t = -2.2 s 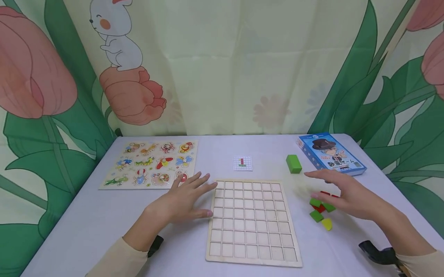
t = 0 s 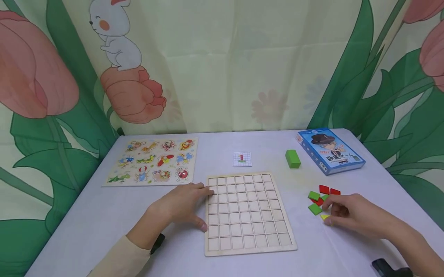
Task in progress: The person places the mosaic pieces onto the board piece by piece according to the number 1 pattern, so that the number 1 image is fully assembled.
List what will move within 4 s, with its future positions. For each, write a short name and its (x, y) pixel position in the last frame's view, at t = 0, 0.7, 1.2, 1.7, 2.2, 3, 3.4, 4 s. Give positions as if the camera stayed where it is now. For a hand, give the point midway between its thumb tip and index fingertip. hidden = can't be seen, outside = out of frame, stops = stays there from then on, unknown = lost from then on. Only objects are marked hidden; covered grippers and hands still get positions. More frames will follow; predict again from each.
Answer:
yellow square tile: (325, 217) (321, 218) (315, 206) (298, 188) (274, 180) (251, 175) (245, 172) (231, 173)
right hand: (327, 220) (321, 223) (315, 209) (299, 191) (275, 182) (251, 178) (246, 175) (232, 178)

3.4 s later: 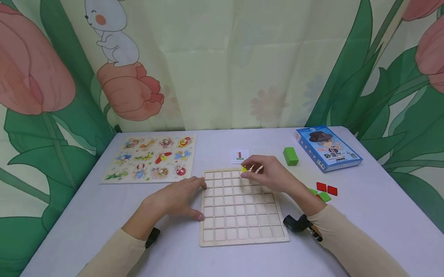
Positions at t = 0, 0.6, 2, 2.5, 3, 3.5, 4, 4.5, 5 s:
yellow square tile: (243, 169) (229, 171) (226, 182) stops
right hand: (244, 173) (230, 176) (229, 183) (230, 185) (231, 185) (249, 179) (268, 180) (291, 180) (312, 182)

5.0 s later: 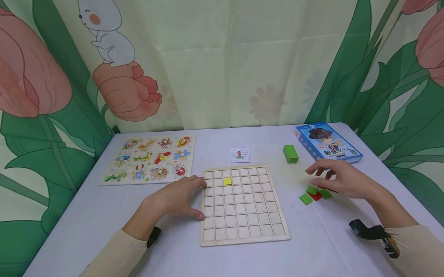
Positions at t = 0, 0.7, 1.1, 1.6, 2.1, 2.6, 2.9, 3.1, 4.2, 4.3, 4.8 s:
red square tile: hidden (321, 183) (322, 180) (321, 178) (310, 164) (286, 158) (269, 159) (262, 160) (239, 174) (239, 176) (236, 179)
right hand: (312, 180) (323, 184) (325, 182) (322, 179) (314, 168) (290, 160) (273, 160) (265, 162) (242, 176) (241, 177) (239, 179)

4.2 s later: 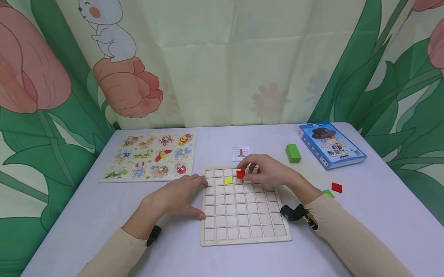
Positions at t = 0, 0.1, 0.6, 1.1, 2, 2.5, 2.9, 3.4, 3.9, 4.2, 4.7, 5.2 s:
right hand: (243, 175) (242, 176) (240, 179) (240, 180) (234, 182) (233, 186) (239, 175) (255, 174) (276, 172) (287, 173) (303, 174) (321, 178)

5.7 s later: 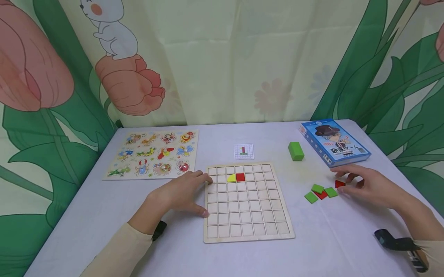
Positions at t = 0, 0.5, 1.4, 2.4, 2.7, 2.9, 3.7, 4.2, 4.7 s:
red square tile: (340, 184) (340, 185) (318, 168) (275, 165) (265, 166) (258, 167) (244, 178) (242, 184) (242, 185)
right hand: (340, 181) (343, 186) (322, 172) (278, 166) (268, 168) (260, 168) (245, 180) (242, 184) (245, 183)

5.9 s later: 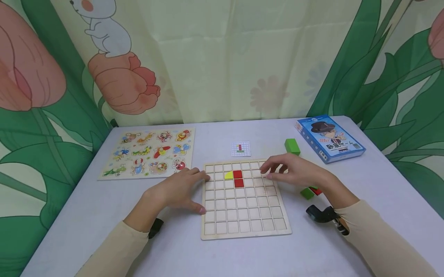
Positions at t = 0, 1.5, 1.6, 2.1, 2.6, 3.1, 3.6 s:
red square tile: (316, 191) (316, 191) (316, 191) (317, 189) (315, 188) (309, 177) (291, 165)
right hand: (266, 175) (310, 183) (312, 183) (317, 189) (315, 191) (311, 179) (294, 168)

